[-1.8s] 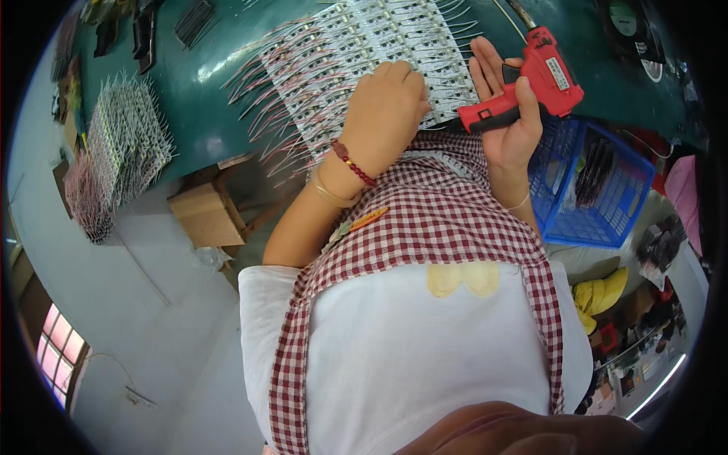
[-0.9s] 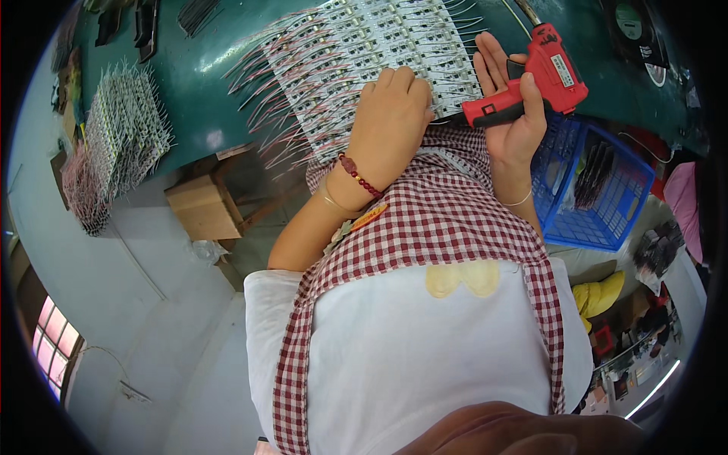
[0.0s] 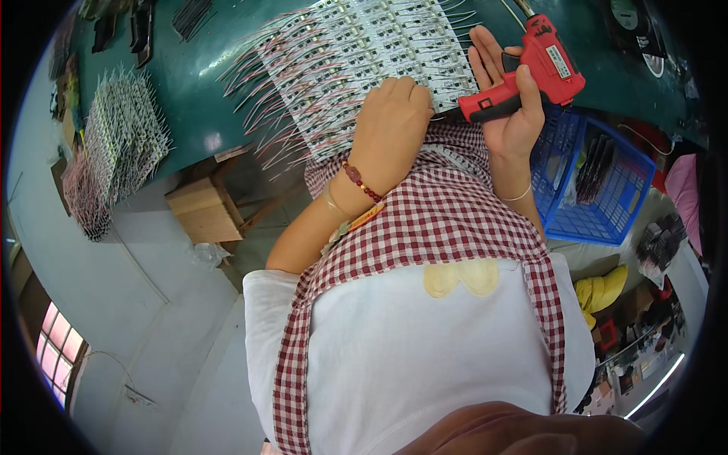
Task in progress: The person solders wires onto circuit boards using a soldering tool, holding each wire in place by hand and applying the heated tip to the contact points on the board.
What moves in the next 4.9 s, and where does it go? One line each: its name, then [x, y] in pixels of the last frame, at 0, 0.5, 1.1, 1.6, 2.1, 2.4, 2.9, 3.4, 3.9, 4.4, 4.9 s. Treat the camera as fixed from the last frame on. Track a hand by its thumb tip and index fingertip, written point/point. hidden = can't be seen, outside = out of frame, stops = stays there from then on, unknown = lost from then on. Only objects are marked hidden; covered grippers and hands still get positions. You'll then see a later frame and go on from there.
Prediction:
red soldering gun: [545, 66] [545, 66] [546, 67] [545, 65] [545, 64] [545, 63] [543, 64] [542, 68] [564, 76] [589, 83] [608, 85]
left hand: [427, 113]/[424, 108] [423, 106]/[419, 103] [400, 120]/[391, 116] [363, 120]/[360, 118] [370, 132]/[387, 115] [428, 127]/[438, 116] [423, 129]/[423, 128] [336, 67]/[329, 62] outside outside outside

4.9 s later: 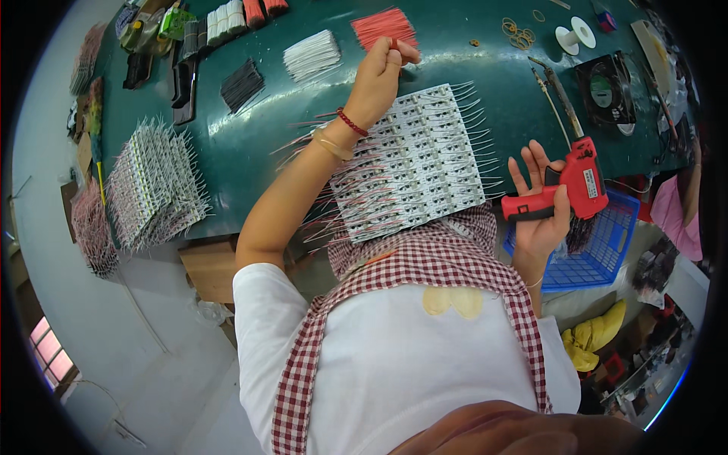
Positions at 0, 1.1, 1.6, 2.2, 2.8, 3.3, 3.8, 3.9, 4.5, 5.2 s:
red soldering gun: [580, 180] [489, 159] [480, 162] [483, 164] [501, 163] [495, 175] [499, 176] [501, 178] [499, 194] [497, 194]
small bunch of red wires: [399, 49] [394, 108] [398, 104] [402, 101] [408, 105] [410, 111] [411, 109] [412, 109] [419, 120] [420, 120]
left hand: [398, 48]/[409, 54] [379, 113]/[395, 104] [385, 110]/[399, 101] [390, 110]/[400, 101] [393, 112]/[403, 102] [397, 121]/[409, 111] unknown
right hand: [564, 186]/[555, 161] [475, 184]/[471, 196] [461, 191]/[468, 187] [463, 196]/[473, 186] [478, 192]/[482, 190] [474, 204]/[478, 201] [476, 208]/[481, 196] [478, 209]/[482, 197] [477, 222]/[480, 212] [475, 220]/[480, 213]

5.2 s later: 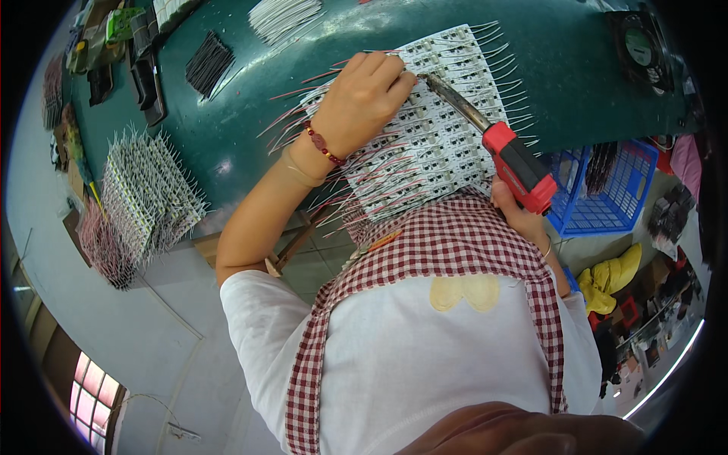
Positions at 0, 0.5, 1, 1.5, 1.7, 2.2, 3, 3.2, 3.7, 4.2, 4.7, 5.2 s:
red soldering gun: [511, 157] [519, 159] [522, 169] [524, 173] [527, 173] [523, 180] [515, 182] [527, 182] [531, 187] [520, 190] [528, 191] [526, 198]
small bunch of red wires: [415, 77] [415, 77] [423, 92] [425, 91] [426, 91] [429, 106] [430, 104] [430, 105] [432, 117] [437, 117] [437, 118] [444, 130]
left hand: [399, 92]/[409, 79] [398, 91]/[414, 78] [401, 105]/[421, 92] [409, 102]/[423, 93] [409, 102]/[418, 93] [406, 117]/[425, 104] [413, 117]/[425, 106] [415, 120]/[419, 110] [414, 123]/[425, 116] [418, 128]/[434, 118] [422, 126]/[436, 118] [422, 141]/[443, 130]
right hand: [487, 187]/[491, 177] [491, 189]/[495, 181] [498, 197]/[497, 188] [497, 198]/[499, 192] [501, 198]/[500, 194] [497, 209]/[499, 201] [495, 207]/[499, 196] [500, 208]/[502, 199] [505, 211]/[506, 201] [498, 214]/[503, 206] [503, 215]/[506, 206] [505, 222]/[509, 214]

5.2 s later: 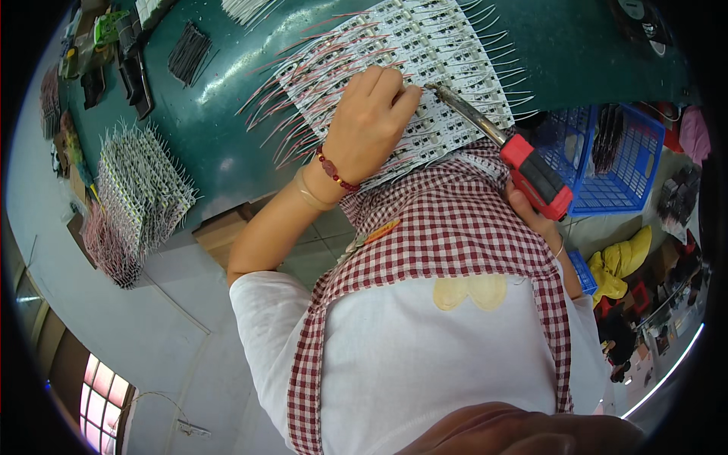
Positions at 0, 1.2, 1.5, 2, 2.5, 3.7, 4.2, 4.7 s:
red soldering gun: [527, 166] [535, 172] [536, 179] [529, 183] [529, 185] [540, 184] [659, 199] [679, 129]
small bunch of red wires: [421, 90] [426, 95] [430, 107] [432, 108] [431, 109] [427, 111] [425, 111] [419, 116]
left hand: [398, 104]/[419, 90] [410, 103]/[419, 95] [411, 115]/[424, 108] [415, 124]/[425, 111] [411, 114]/[425, 109] [413, 114]/[423, 110] [414, 114]/[423, 109] [406, 114]/[414, 111]
right hand: [504, 195]/[508, 185] [509, 200]/[511, 190] [510, 206]/[512, 197] [509, 209]/[513, 198] [508, 210]/[514, 200] [512, 209]/[513, 199] [648, 199]/[642, 165] [665, 112]/[661, 112]

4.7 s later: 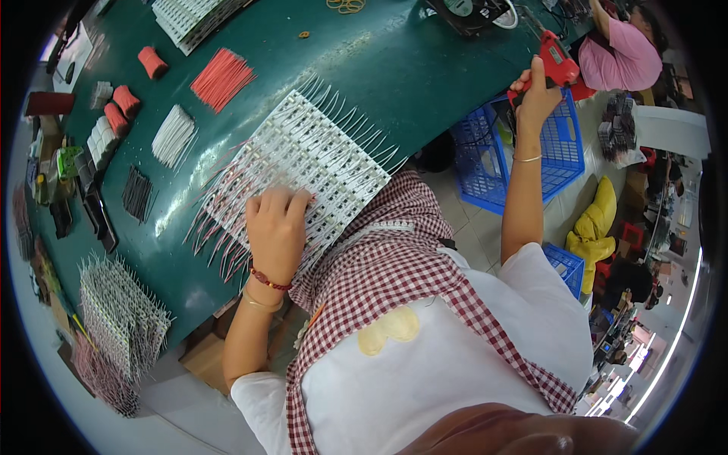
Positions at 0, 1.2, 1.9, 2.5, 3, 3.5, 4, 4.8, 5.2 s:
red soldering gun: [554, 61] [432, 202] [447, 197] [441, 212] [438, 220] [456, 211] [451, 219] stops
small bunch of red wires: [311, 200] [315, 191] [322, 202] [323, 200] [323, 199] [325, 204] [330, 208] [330, 209] [319, 215]
left hand: [300, 203]/[304, 199] [299, 205]/[309, 192] [307, 210]/[316, 202] [310, 209]/[318, 202] [310, 208]/[318, 201] [314, 212]/[320, 203] [318, 219]/[326, 208] [323, 224]/[328, 208] unknown
right hand: [532, 59]/[530, 63] [425, 234]/[422, 224] [437, 233]/[434, 224] [431, 244]/[431, 234] [428, 247]/[428, 230] [439, 245]/[440, 237] [438, 251]/[439, 240] stops

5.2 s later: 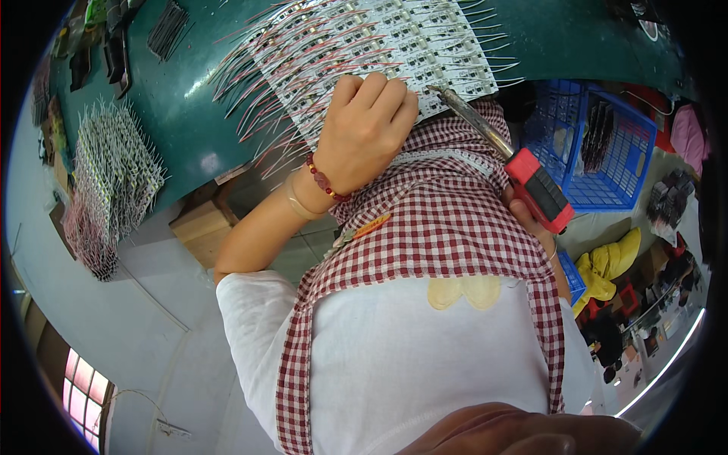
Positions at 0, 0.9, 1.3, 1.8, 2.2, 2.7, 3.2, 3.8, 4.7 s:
red soldering gun: [532, 180] [544, 176] [534, 184] [525, 186] [525, 189] [532, 187] [535, 189] [572, 106] [549, 87]
small bunch of red wires: [400, 98] [363, 102] [419, 107] [422, 108] hidden hidden hidden [363, 113] hidden
right hand: [502, 207]/[507, 196] [513, 200]/[511, 198] [505, 209]/[507, 203] [501, 210]/[507, 199] [502, 212]/[509, 200] [503, 212]/[509, 202] [504, 209]/[510, 201] [554, 126]/[533, 84] [542, 103]/[513, 74]

